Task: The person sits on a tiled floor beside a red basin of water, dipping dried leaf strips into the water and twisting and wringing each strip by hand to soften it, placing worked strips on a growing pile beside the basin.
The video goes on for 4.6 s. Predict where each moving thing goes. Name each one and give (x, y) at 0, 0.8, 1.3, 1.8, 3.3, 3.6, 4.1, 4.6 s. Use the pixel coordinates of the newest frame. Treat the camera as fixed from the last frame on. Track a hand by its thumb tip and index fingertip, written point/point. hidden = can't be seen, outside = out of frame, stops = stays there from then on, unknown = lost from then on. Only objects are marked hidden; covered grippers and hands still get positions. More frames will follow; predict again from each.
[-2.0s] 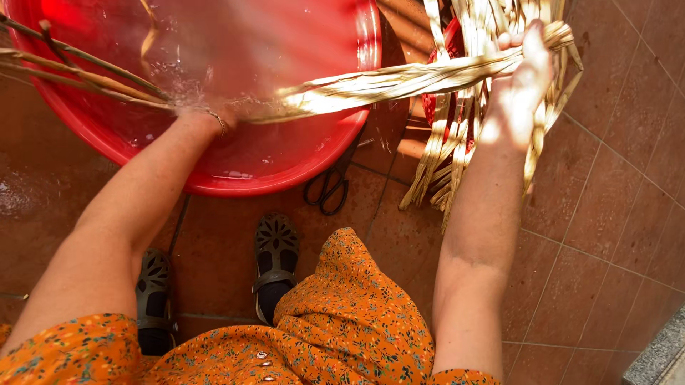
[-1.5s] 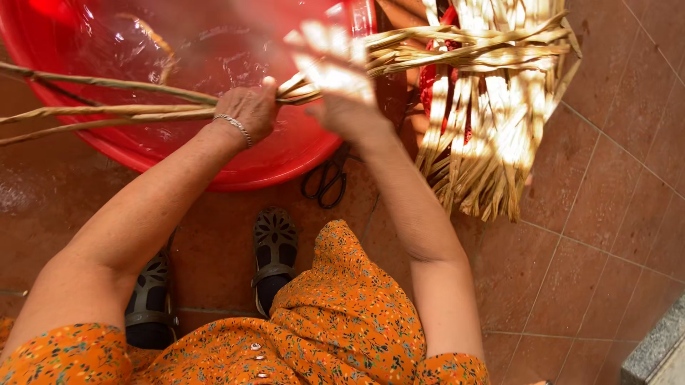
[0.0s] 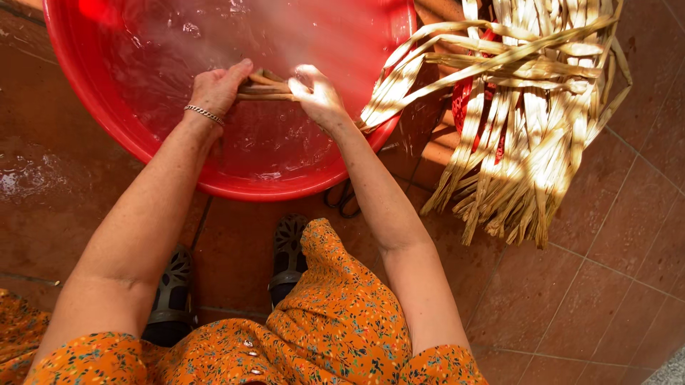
small bundle of long dried leaf strips: (362, 120) (350, 122) (349, 124) (350, 104) (315, 88) (298, 70) (283, 90) (269, 96)
left hand: (246, 51)/(244, 72) (283, 80)/(283, 93) (293, 83)/(297, 94) (265, 77)/(266, 90) (174, 47)/(164, 47) (103, 38)/(98, 9) (252, 99)/(243, 82) (261, 51)/(265, 67)
right hand: (282, 73)/(284, 69) (265, 73)/(264, 71) (276, 68)/(278, 66) (298, 54)/(304, 63) (299, 106)/(288, 67) (320, 67)/(319, 62) (305, 103)/(302, 74) (243, 101)/(256, 84)

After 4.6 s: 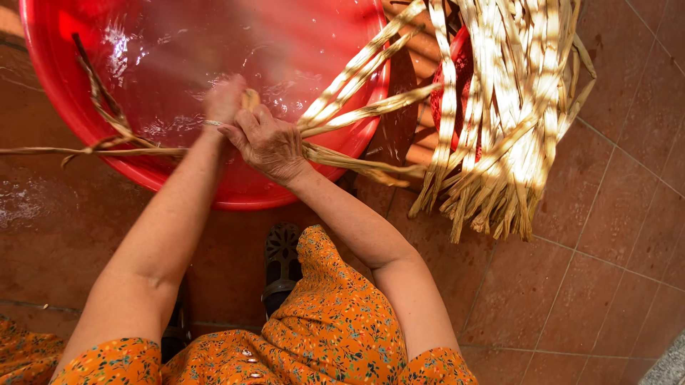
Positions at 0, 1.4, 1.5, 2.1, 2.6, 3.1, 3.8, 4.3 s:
small bundle of long dried leaf strips: (257, 112) (265, 108) (255, 105) (260, 101) (257, 95) (260, 101) (261, 110) (267, 124)
left hand: (247, 70)/(251, 85) (237, 101)/(224, 92) (233, 108)/(224, 96) (250, 91)/(248, 93) (232, 92)/(237, 89) (239, 86)/(237, 84) (240, 97)/(234, 88) (252, 125)/(249, 128)
right hand: (231, 119)/(244, 102) (283, 82)/(289, 92) (279, 105)/(282, 96) (282, 96)/(276, 95) (280, 104)/(278, 104) (284, 112)/(283, 116) (280, 114)/(275, 114) (285, 116)/(281, 122)

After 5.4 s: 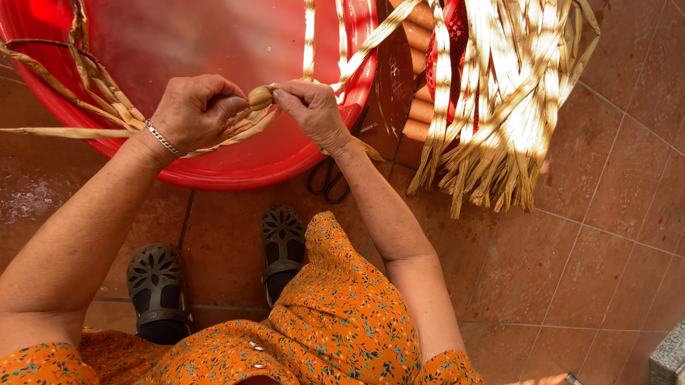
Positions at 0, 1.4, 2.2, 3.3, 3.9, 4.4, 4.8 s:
small bundle of long dried leaf strips: (259, 101) (258, 94) (258, 79) (248, 100) stops
left hand: (244, 103)/(240, 101) (261, 87)/(255, 86) (248, 99)/(248, 93) (224, 100)/(232, 93) (220, 98)/(224, 94) (235, 108)/(235, 110) (234, 98)/(228, 90)
right hand: (276, 93)/(267, 89) (270, 95)/(268, 100) (284, 61)/(275, 53) (271, 107)/(266, 93) (272, 112)/(270, 109) (268, 100)/(267, 102) (266, 110)/(263, 117)

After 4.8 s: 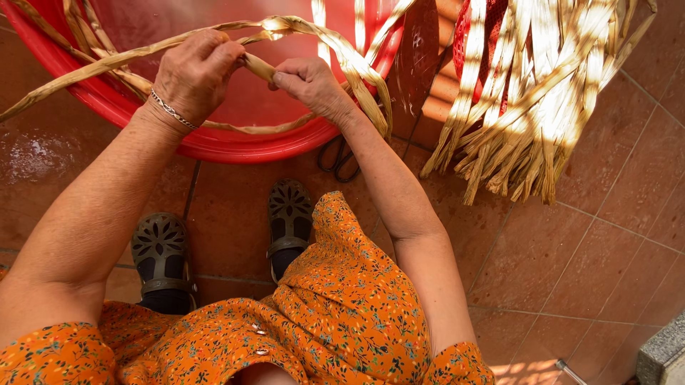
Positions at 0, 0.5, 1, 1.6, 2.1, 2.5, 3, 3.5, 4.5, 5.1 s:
small bundle of long dried leaf strips: (258, 66) (264, 74) (265, 78) (266, 74) (263, 60) (256, 53) (255, 69) (257, 66) (259, 70) (267, 76)
left hand: (240, 60)/(234, 51) (253, 87)/(251, 86) (265, 89)/(268, 73) (270, 75)/(264, 75) (234, 63)/(238, 52) (227, 80)/(237, 66) (230, 73)/(229, 67) (240, 78)/(239, 79) (243, 73)/(238, 72) (273, 96)/(277, 84)
right hand: (273, 76)/(270, 83) (278, 72)/(271, 75) (275, 78)/(270, 77) (279, 79)/(284, 86) (279, 66)/(274, 67) (281, 87)/(275, 81) (284, 89)/(280, 88) (279, 79)/(272, 69) (277, 82)/(276, 80) (280, 86)/(282, 91)

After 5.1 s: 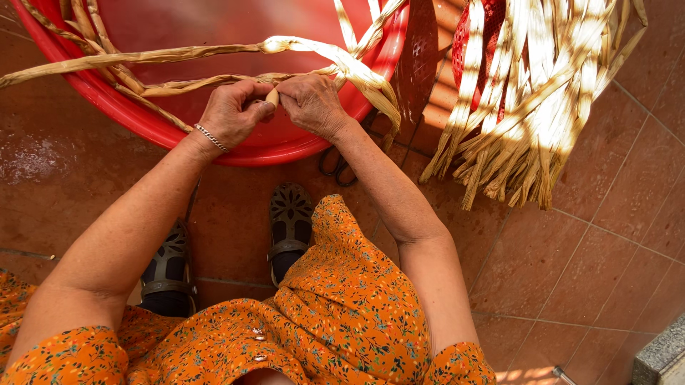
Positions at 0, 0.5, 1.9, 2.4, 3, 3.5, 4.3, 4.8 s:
small bundle of long dried leaf strips: (268, 83) (265, 81) (167, 35) (156, 24) (146, 75) (145, 85) stops
left hand: (273, 103)/(277, 91) (267, 88)/(265, 88) (75, 27)/(64, 17) (137, 74)/outside (269, 83)/(267, 68) (276, 60)/(274, 44) (272, 56)/(267, 46) (282, 68)/(285, 62)
right hand: (280, 94)/(282, 98) (275, 100)/(278, 104) (284, 65)/(284, 48) (299, 59)/(295, 52) (318, 11)/(313, 6) (287, 60)/(316, 43) (301, 63)/(304, 60) (292, 58)/(285, 61)

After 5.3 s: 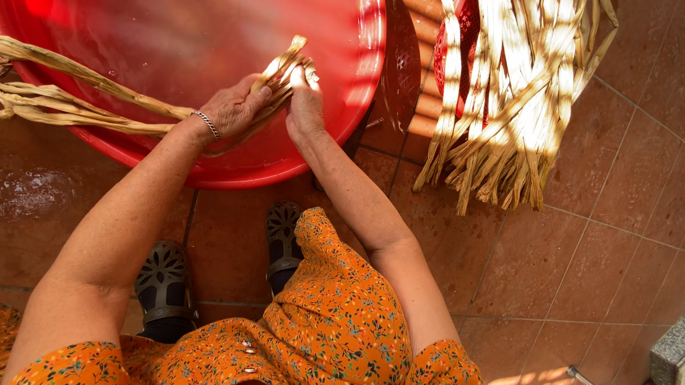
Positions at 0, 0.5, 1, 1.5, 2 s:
small bundle of long dried leaf strips: (128, 112) (126, 114) (134, 119) (133, 122) (198, 79)
left hand: (275, 84)/(273, 72) (266, 136)/(252, 81) (237, 119)/(229, 114) (281, 104)/(265, 86) (168, 70)/(161, 73)
right hand: (301, 58)/(290, 56) (293, 55)/(290, 49) (308, 44)/(308, 36) (300, 31)/(297, 54) (440, 20)/(425, 44)

